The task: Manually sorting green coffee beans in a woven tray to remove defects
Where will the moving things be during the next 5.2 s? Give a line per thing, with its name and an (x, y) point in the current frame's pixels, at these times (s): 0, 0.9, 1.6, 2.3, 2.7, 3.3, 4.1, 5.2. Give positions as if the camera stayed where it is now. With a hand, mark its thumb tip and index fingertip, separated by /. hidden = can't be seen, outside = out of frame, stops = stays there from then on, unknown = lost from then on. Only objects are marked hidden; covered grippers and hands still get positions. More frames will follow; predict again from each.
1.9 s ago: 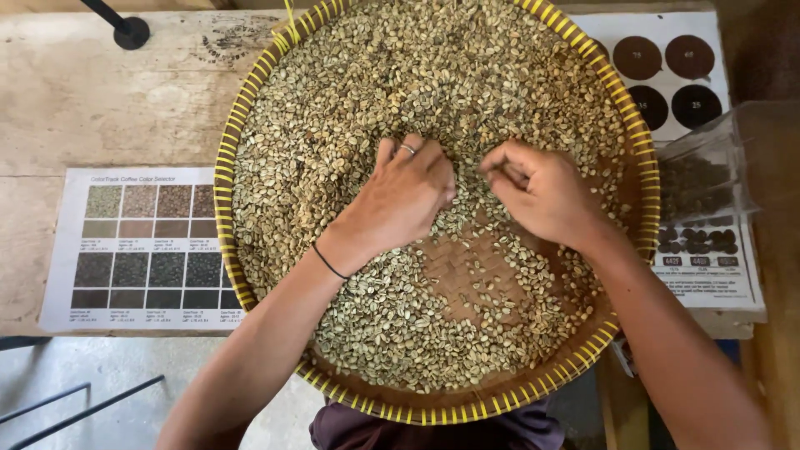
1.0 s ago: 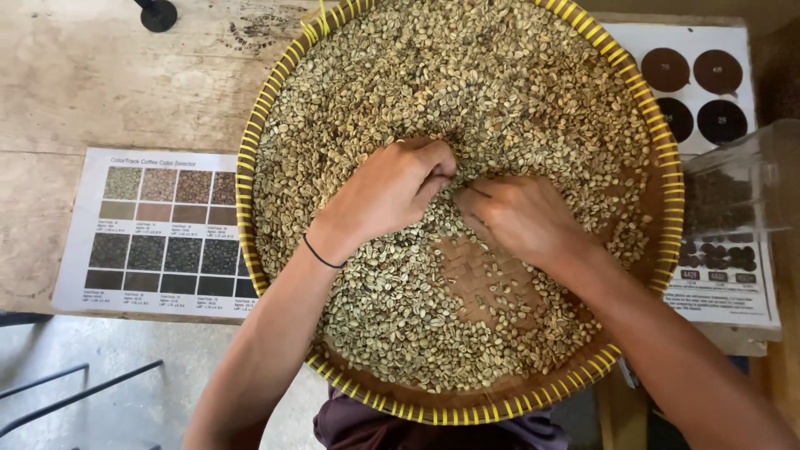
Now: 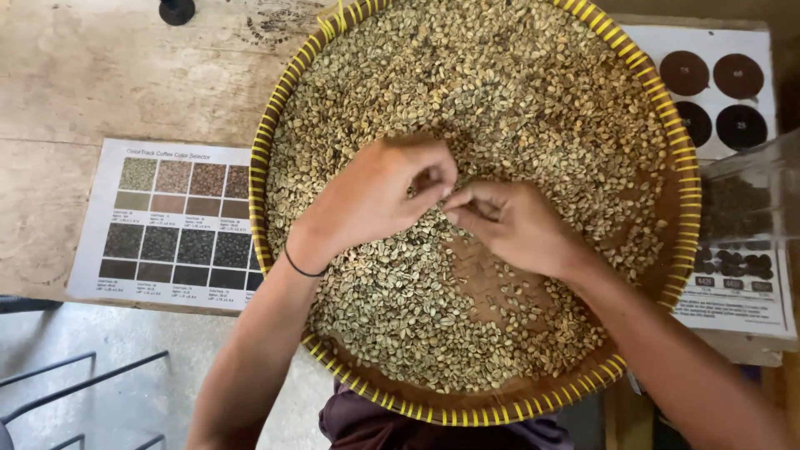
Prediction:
first handful of dark defective coffee beans: hidden hidden (492, 221) (492, 218) (492, 216) (481, 226) (467, 237) hidden
left hand: (445, 192)/(453, 186) (437, 238)/(445, 231) (442, 237)/(440, 226) (448, 198)/(449, 192) (476, 210)/(481, 193) (432, 185)/(435, 174) (415, 251)/(421, 233) (427, 250)/(428, 240)
right hand: (451, 215)/(449, 215) (491, 210)/(473, 202) (479, 218)/(467, 211) (487, 206)/(470, 201) (481, 198)/(471, 190) (451, 219)/(445, 217) (453, 238)/(449, 229) (480, 224)/(469, 215)

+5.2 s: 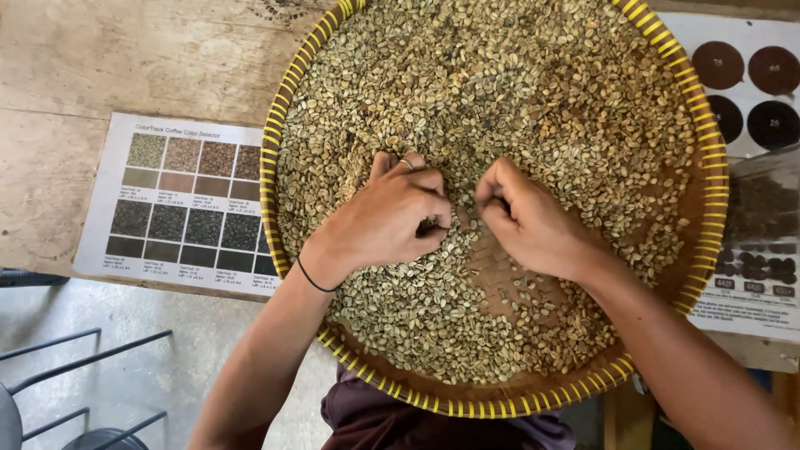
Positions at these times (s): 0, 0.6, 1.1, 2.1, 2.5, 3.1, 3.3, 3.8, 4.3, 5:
first handful of dark defective coffee beans: hidden (498, 228) hidden hidden hidden hidden hidden (512, 211) (544, 198) (604, 214)
left hand: (441, 241)/(443, 230) (438, 184)/(434, 188) (442, 217)/(439, 217) (426, 236)/(439, 230) (439, 237)/(443, 230) (433, 239)/(442, 231) (444, 242)/(448, 235) (508, 193)/(522, 188) (498, 169)/(518, 158) (450, 186)/(457, 175)
right hand: (497, 216)/(486, 207) (473, 235)/(471, 226) (474, 235)/(469, 233) (480, 237)/(475, 230) (491, 241)/(481, 233) (489, 234)/(481, 228) (498, 221)/(488, 213) (510, 182)/(475, 189) (540, 143)/(525, 177) (497, 196)/(487, 196)

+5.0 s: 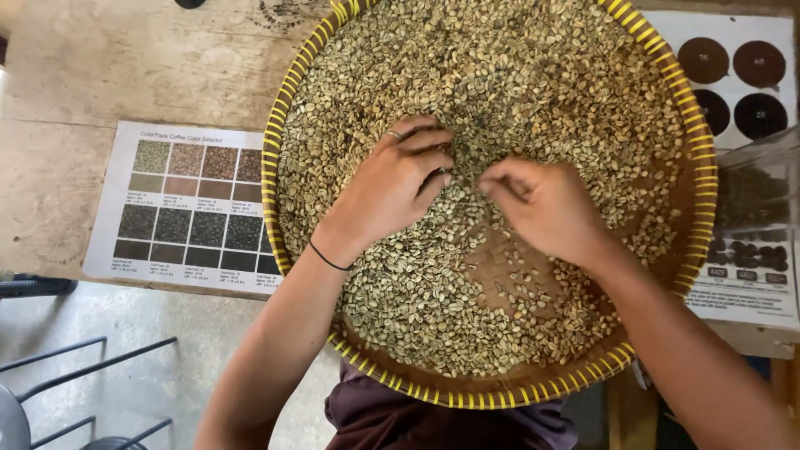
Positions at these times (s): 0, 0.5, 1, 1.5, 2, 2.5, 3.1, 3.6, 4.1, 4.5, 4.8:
first handful of dark defective coffee beans: (595, 203) (645, 215) outside hidden hidden hidden hidden hidden hidden hidden hidden
left hand: (446, 181)/(453, 170) (472, 187)/(475, 135) (482, 199)/(485, 142) (466, 180)/(474, 133) (444, 153)/(436, 103) (451, 149)/(442, 99) (480, 165)/(507, 163) (510, 190)/(515, 189) (504, 191)/(505, 187) (487, 202)/(499, 189) (493, 185)/(508, 170)
right hand: (492, 190)/(482, 190) (616, 169)/(626, 219) outside (696, 169)/(658, 159) (446, 242)/(463, 168) (507, 332)/(470, 274) (534, 178)/(532, 169) (552, 174)/(546, 171) (549, 199)/(541, 196) (564, 190)/(538, 188) (573, 145)/(571, 147)

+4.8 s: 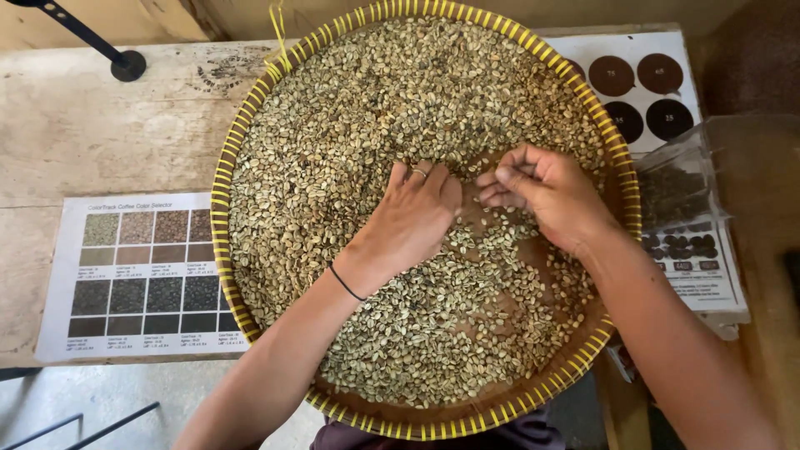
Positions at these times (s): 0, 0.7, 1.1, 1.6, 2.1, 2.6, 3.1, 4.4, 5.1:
second handful of dark defective coffee beans: hidden hidden hidden (451, 233) (422, 253) (424, 251) (426, 248) (438, 270) (442, 274)
left hand: (431, 220)/(443, 204) (456, 186)/(461, 186) (406, 252)/(411, 240) (401, 201)/(405, 196) (386, 176)/(397, 170) (390, 176)/(413, 183) (389, 170)/(407, 181) (408, 278)/(413, 268) (409, 283)/(416, 276)
right hand: (498, 174)/(496, 176) (484, 174)/(489, 195) (446, 224)/(439, 224) (433, 241)/(423, 237) (412, 261)/(411, 255) (434, 229)/(417, 231) (411, 252)/(412, 247) (425, 276)/(423, 266) (454, 240)/(440, 242)

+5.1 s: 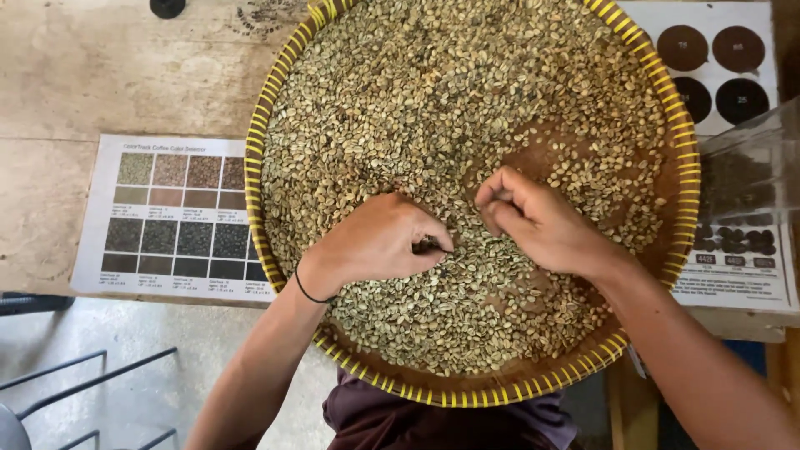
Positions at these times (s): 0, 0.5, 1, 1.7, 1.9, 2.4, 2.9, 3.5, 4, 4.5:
second handful of dark defective coffee beans: (478, 245) (482, 248) (486, 234) (491, 215) (493, 221) hidden hidden hidden hidden (530, 185)
left hand: (444, 252)/(451, 245) (444, 255)/(450, 242) (434, 256)/(441, 243) (429, 213)/(435, 212) (420, 195)/(429, 197) (413, 186)/(428, 185) (402, 186)/(422, 190) (421, 206)/(430, 197) (386, 164)/(395, 159) (428, 229)/(434, 231)
right hand: (496, 211)/(480, 213) (466, 261)/(463, 250) (494, 211)/(483, 218) (473, 218)/(461, 213) (473, 215)/(461, 208) (453, 258)/(441, 254) (456, 277)/(441, 269) (492, 219)/(470, 225) (455, 216)/(439, 211) (511, 187)/(497, 175)

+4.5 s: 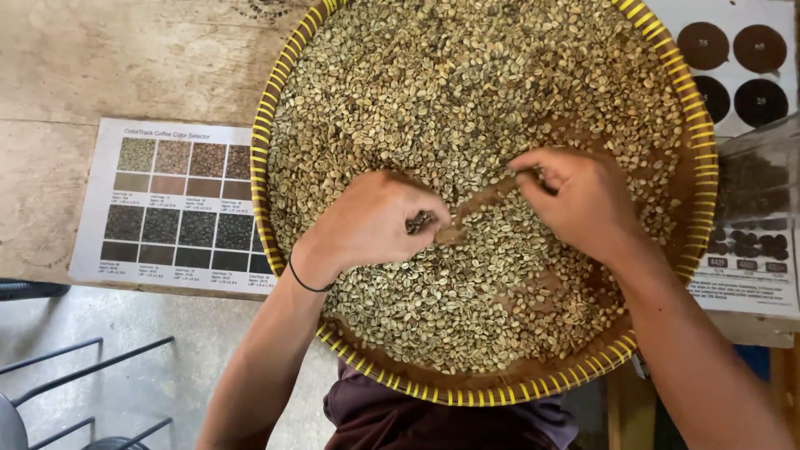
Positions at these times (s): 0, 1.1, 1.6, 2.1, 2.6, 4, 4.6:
second handful of dark defective coffee beans: (545, 181) (498, 203) (484, 200) (519, 192) (558, 183) outside hidden
left hand: (439, 223)/(446, 225) (445, 242)/(440, 239) (411, 169)/(418, 168) (403, 144)/(415, 141) (494, 113)/(489, 126) (528, 199)/(533, 134) (516, 204)/(472, 133)
right hand: (525, 182)/(511, 170) (484, 199)/(468, 192) (465, 196)/(457, 189) (513, 177)/(502, 168) (541, 150)/(517, 149) outside (717, 151)/(682, 125)

